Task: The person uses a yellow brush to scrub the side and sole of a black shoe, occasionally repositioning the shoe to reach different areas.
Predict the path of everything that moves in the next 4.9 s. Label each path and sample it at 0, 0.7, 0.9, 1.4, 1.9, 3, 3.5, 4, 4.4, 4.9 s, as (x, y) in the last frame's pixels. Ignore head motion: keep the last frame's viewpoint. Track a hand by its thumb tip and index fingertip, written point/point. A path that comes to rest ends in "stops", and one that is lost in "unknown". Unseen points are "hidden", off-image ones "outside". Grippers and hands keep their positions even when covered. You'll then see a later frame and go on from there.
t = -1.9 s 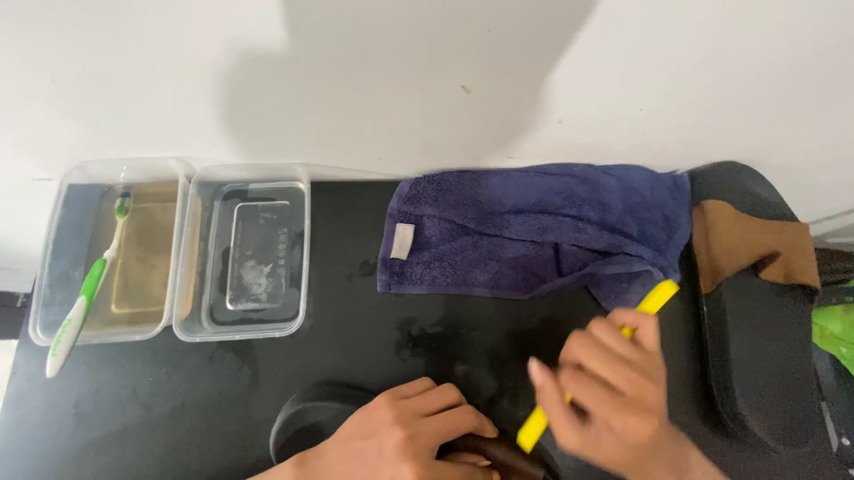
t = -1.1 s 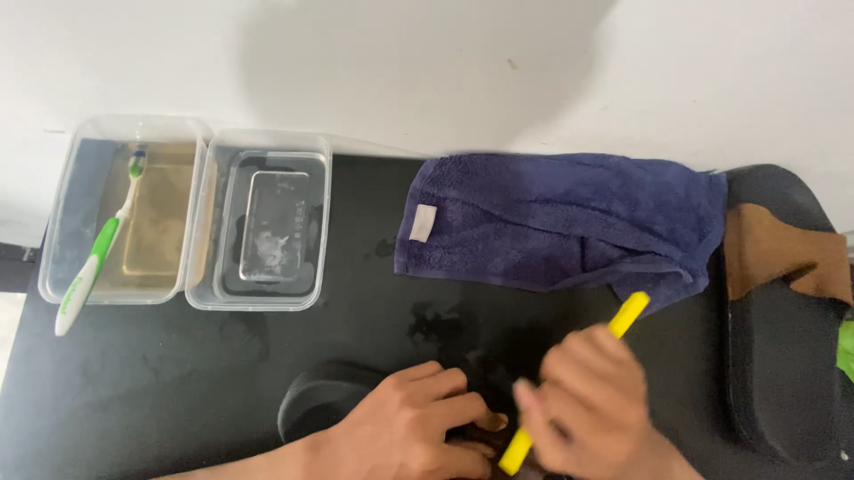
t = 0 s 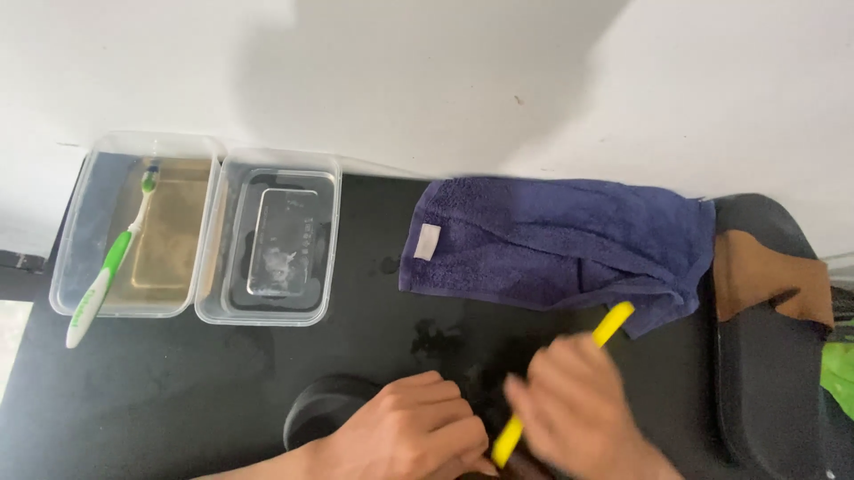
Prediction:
yellow brush: (560, 380) (580, 369) (554, 385) (541, 404) (560, 430) (568, 400) (598, 372) (577, 425) (562, 400) (611, 384)
black slide sandal with dark brown strap: (434, 452) (430, 453) (430, 453) (431, 450) (432, 442) (450, 464) (448, 467) (442, 462) (440, 459) (444, 465)
left hand: (483, 429)/(459, 447) (505, 464)/(444, 456) (501, 463)/(444, 456) (474, 426)/(441, 454) (496, 435)/(448, 441) (493, 444)/(478, 465) (516, 464)/(525, 431) (508, 463)/(517, 432) (485, 448)/(526, 404) (511, 465)/(532, 409)
right hand: (509, 380)/(546, 412) (520, 378)/(550, 399) (509, 391)/(534, 410) (491, 413)/(528, 436) (491, 462)/(518, 461) (513, 387)/(561, 426) (544, 348)/(583, 397) (533, 403)/(574, 448) (514, 389)/(556, 423) (556, 361)/(596, 409)

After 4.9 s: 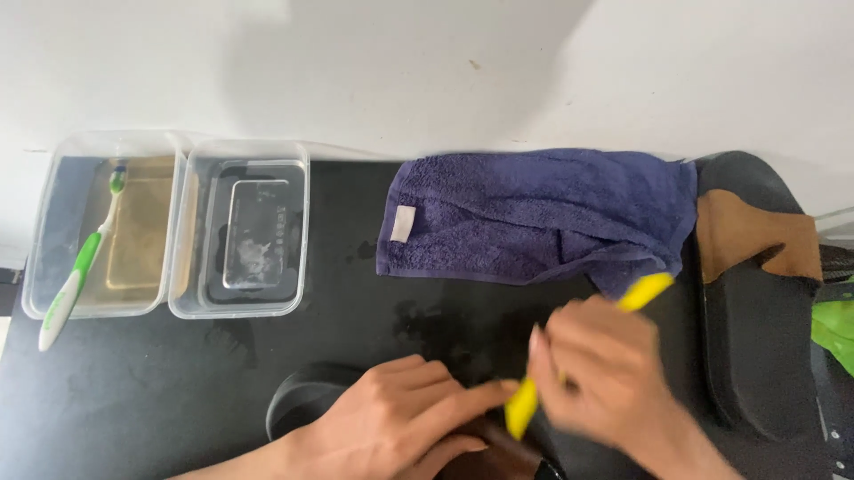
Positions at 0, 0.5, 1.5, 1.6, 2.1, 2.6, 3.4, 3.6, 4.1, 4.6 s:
yellow brush: (587, 352) (581, 337) (593, 365) (567, 380) (625, 328) (596, 394) (611, 380) (599, 383) (653, 344) (665, 356)
black slide sandal with dark brown strap: (419, 443) (424, 436) (414, 439) (415, 442) (418, 442) (419, 436) (431, 437) (432, 434) stops
left hand: (487, 439)/(507, 382) (492, 434)/(501, 410) (486, 434)/(488, 428) (487, 436)/(493, 425) (488, 436)/(493, 407) (481, 419)/(488, 439) (458, 398)/(491, 423) (460, 395)/(490, 417) (459, 392)/(489, 418) (465, 400)/(493, 419)
right hand: (531, 332)/(573, 378) (533, 320)/(552, 367) (542, 349)/(588, 394) (512, 372)/(567, 411) (560, 314)/(601, 362) (534, 398)/(596, 444) (558, 372)/(604, 420) (539, 419)/(556, 432) (597, 326)/(614, 375) (596, 337)/(623, 389)

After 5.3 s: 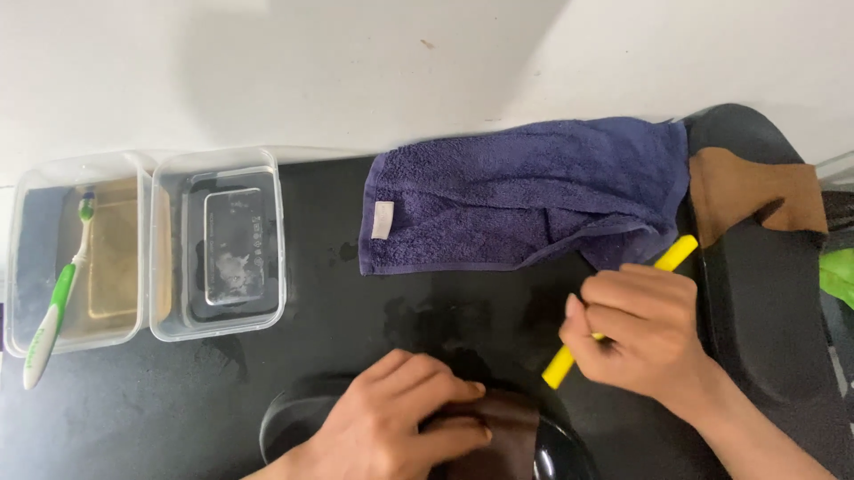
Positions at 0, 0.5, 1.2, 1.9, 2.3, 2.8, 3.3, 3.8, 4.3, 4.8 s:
yellow brush: (621, 311) (623, 315) (580, 358) (608, 361) (600, 343) (600, 355) (666, 312) (590, 340) (613, 329) (593, 330)
black slide sandal with dark brown strap: (426, 435) (426, 439) (427, 443) (427, 442) (435, 427) (446, 427) (465, 437) (461, 438) (468, 440) (471, 456)
left hand: (476, 431)/(484, 434) (481, 426)/(482, 444) (491, 446)/(490, 409) (484, 442)/(492, 416) (475, 398)/(480, 407) (462, 397)/(463, 388) (501, 443)/(506, 413) (474, 409)/(502, 402) (503, 412)/(513, 412) (479, 471)/(508, 411)
right hand: (572, 289)/(611, 339) (569, 291)/(610, 349) (529, 342)/(578, 390) (541, 341)/(574, 393) (540, 327)/(590, 374) (535, 348)/(582, 387) (584, 280)/(620, 345) (525, 331)/(570, 376) (532, 352)/(578, 363) (541, 393)/(571, 357)

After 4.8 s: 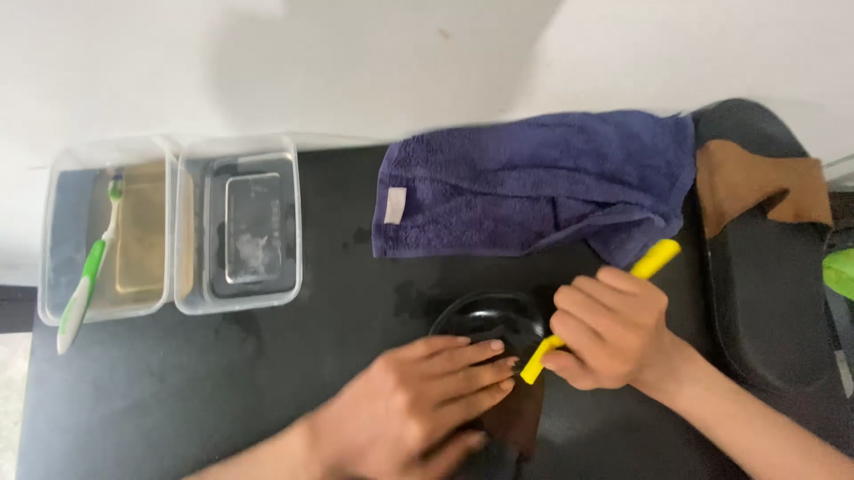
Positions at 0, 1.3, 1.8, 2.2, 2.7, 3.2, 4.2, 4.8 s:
yellow brush: (598, 309) (575, 351) (579, 342) (568, 358) (570, 358) (584, 347) (593, 338) (599, 337)
black slide sandal with dark brown strap: (478, 427) (449, 394) (444, 386) (447, 386) (450, 390) (450, 385) (457, 390) (460, 394)
left hand: (486, 440)/(514, 386) (487, 398)/(503, 366) (492, 398)/(502, 364) (494, 388)/(498, 383) (494, 399)/(506, 373) (510, 419)/(509, 370) (485, 381)/(502, 378) (470, 380)/(504, 382)
right hand: (547, 366)/(576, 337) (522, 383)/(527, 375) (528, 353)/(540, 369) (517, 402)/(530, 402) (518, 392)/(527, 397) (526, 380)/(539, 380) (514, 359)/(522, 354) (521, 352)/(520, 351)

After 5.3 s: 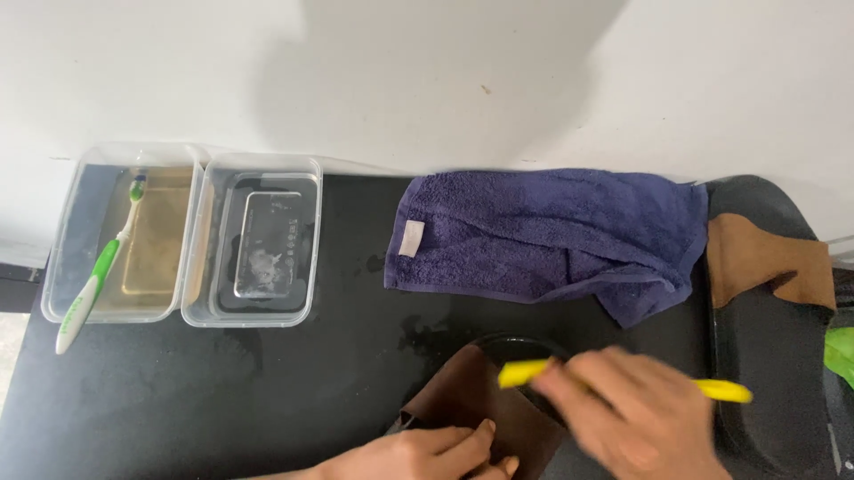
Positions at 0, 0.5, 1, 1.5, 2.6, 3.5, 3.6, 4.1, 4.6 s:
yellow brush: (623, 380) (638, 384) (648, 380) (632, 383) (601, 388) (631, 374) (622, 364) (650, 384) (660, 392)
left hand: (468, 458)/(509, 454) (481, 462)/(510, 456) (491, 460)/(508, 453) (500, 464)/(502, 457) (505, 452)/(485, 466) (492, 470)/(510, 449) (486, 460)/(509, 446) (497, 451)/(509, 449) (512, 438)/(489, 449)
right hand: (535, 377)/(544, 374) (552, 367)/(556, 372) (562, 353)/(581, 370) (546, 359)/(560, 360) (549, 391)/(536, 388) (558, 349)/(566, 337) (557, 352)/(561, 347) (579, 374)/(570, 360) (592, 356)/(580, 354)

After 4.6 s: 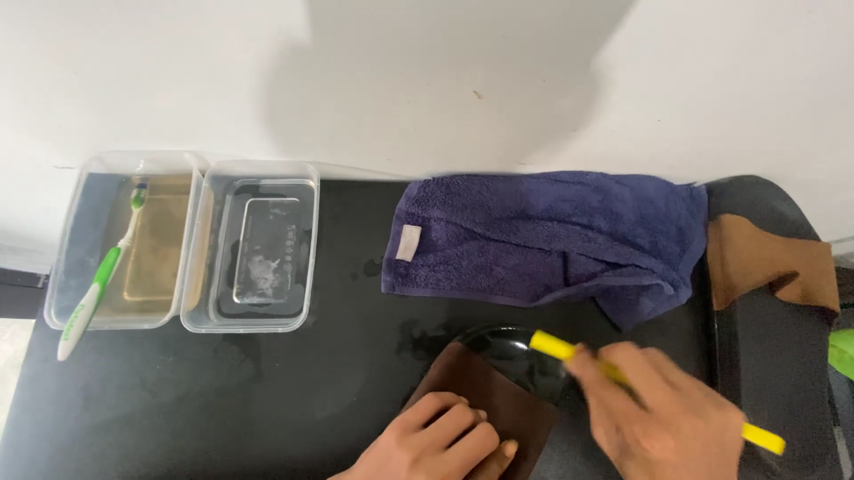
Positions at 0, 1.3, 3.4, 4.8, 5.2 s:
yellow brush: (657, 391) (630, 435) (487, 311) (560, 428) (568, 424)
black slide sandal with dark brown strap: (466, 441) (467, 446) (492, 461) (413, 416) (414, 414)
left hand: (509, 439)/(486, 451) (514, 464)/(537, 401) (543, 462)/(569, 442) (428, 448)/(475, 373) (433, 446)/(474, 375)
right hand: (588, 356)/(576, 354) (604, 449)/(610, 455) (423, 316)/(426, 309) (452, 369)/(456, 370) (498, 428)/(514, 437)

